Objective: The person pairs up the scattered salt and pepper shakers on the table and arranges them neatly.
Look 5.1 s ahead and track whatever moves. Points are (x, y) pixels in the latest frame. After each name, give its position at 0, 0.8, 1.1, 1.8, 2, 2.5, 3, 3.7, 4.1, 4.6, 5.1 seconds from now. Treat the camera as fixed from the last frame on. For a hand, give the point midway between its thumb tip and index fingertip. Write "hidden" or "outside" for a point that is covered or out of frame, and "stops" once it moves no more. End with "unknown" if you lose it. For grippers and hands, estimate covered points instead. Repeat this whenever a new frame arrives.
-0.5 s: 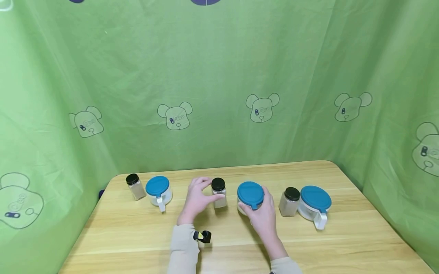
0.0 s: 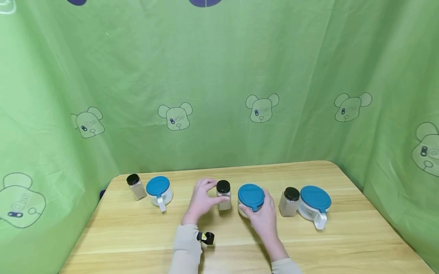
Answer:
glass shaker with black lid: (224, 195) (227, 197) (227, 198) (229, 200) stops
left hand: (234, 189) (237, 191) (237, 192) (239, 193) (240, 194) (240, 195) (241, 196) stops

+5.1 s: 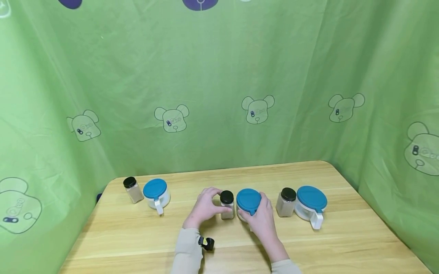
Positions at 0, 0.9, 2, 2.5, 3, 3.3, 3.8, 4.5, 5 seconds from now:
left hand: (239, 200) (239, 193) (220, 185) (205, 188) (190, 189) (180, 189) (167, 188) (149, 187) (141, 188)
right hand: (261, 200) (260, 195) (257, 188) (246, 188) (225, 191) (211, 196) (193, 200) (182, 195) (177, 192)

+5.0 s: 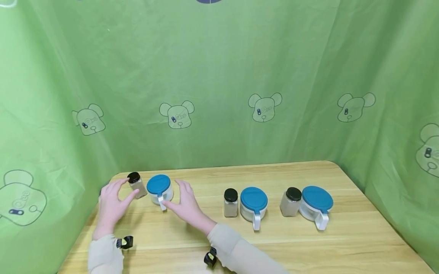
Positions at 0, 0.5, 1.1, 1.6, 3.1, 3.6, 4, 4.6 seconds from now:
right hand: (181, 188) (178, 188) (173, 185) (172, 183) (171, 183) (170, 183) (172, 181) (175, 181)

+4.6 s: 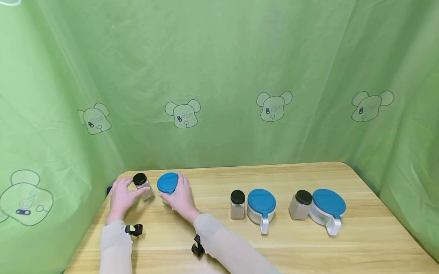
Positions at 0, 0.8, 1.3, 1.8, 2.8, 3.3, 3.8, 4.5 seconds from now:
glass shaker with black lid: (143, 186) (144, 190) (145, 191) (149, 191) (158, 195) (160, 196) (163, 198) (167, 202)
white jug with blue lid: (169, 186) (172, 188) (174, 190) (179, 191) (185, 200) (187, 202) (189, 203) (191, 204)
left hand: (154, 182) (155, 186) (157, 187) (161, 187) (171, 190) (171, 191) (174, 193) (179, 196)
right hand: (181, 181) (184, 182) (185, 184) (191, 185) (197, 194) (198, 196) (201, 197) (203, 199)

